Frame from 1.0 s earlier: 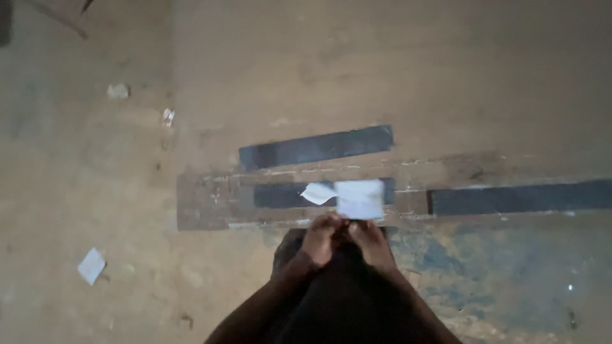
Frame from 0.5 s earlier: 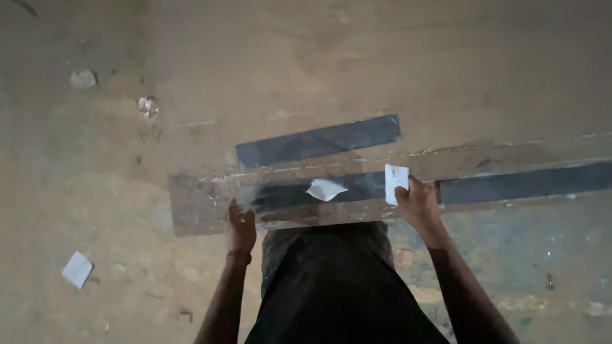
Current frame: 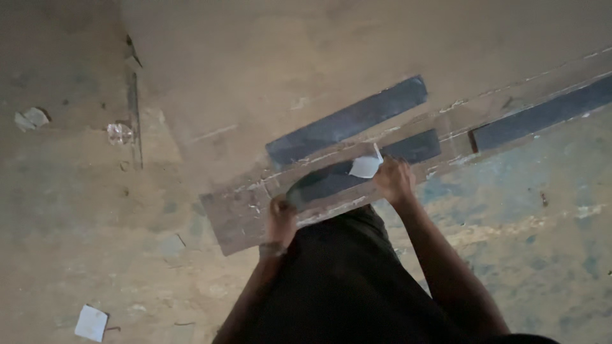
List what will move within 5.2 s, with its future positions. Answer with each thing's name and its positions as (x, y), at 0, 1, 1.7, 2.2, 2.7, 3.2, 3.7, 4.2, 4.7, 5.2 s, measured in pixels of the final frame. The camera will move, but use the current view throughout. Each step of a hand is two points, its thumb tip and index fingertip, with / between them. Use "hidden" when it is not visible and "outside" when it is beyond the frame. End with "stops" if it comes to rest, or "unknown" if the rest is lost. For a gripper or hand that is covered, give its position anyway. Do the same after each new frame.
white plastic spreader card: (377, 154) (338, 181) (364, 168) (357, 168) (334, 180) (335, 191) (370, 160) (346, 170) (382, 187) (385, 188)
dark grey flexible laminate strip: (363, 168) (374, 169) (374, 167) (374, 166) (376, 170) (382, 167) (386, 163) (388, 176) (386, 174) (393, 169)
left hand: (288, 206)/(286, 199) (297, 203)/(299, 199) (292, 202)/(295, 205) (299, 198)/(303, 192) (309, 197)/(311, 192) (314, 193)/(317, 188) (317, 198)/(318, 190) (326, 202)/(327, 199) (324, 214)/(328, 203) (337, 218)/(341, 202)
right hand: (381, 167)/(383, 165) (338, 201)/(349, 176) (368, 177)/(368, 177) (356, 186)/(358, 180) (333, 185)/(332, 189) (346, 206)/(336, 188) (382, 156)/(384, 142) (346, 155)/(343, 157) (391, 189)/(390, 186) (394, 194)/(392, 184)

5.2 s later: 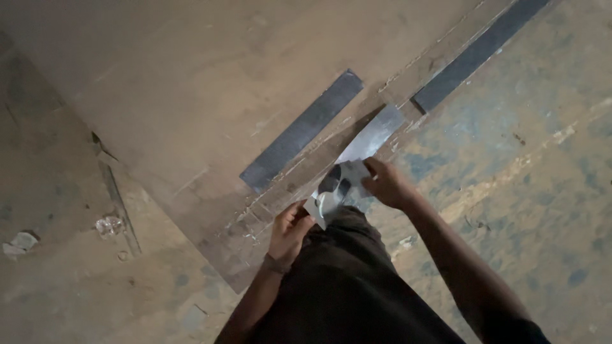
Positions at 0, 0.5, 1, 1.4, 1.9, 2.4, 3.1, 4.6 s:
white plastic spreader card: (356, 177) (330, 206) (337, 216) (337, 231) (388, 122) (369, 129) (363, 148) (315, 215)
dark grey flexible laminate strip: (355, 158) (352, 158) (362, 163) (364, 168) (341, 157) (337, 164) (342, 170) (348, 168)
left hand: (311, 219)/(313, 202) (306, 216)/(311, 208) (316, 215)/(319, 212) (307, 210)/(308, 214) (293, 222)/(294, 220) (287, 223)/(289, 227) (289, 226)/(288, 233) (293, 216)/(308, 217)
right hand: (365, 180)/(362, 170) (340, 211)/(335, 207) (339, 230)/(338, 211) (344, 250)/(341, 236) (398, 134)/(393, 135) (377, 138)/(373, 128) (372, 160)/(363, 150) (326, 219)/(324, 215)

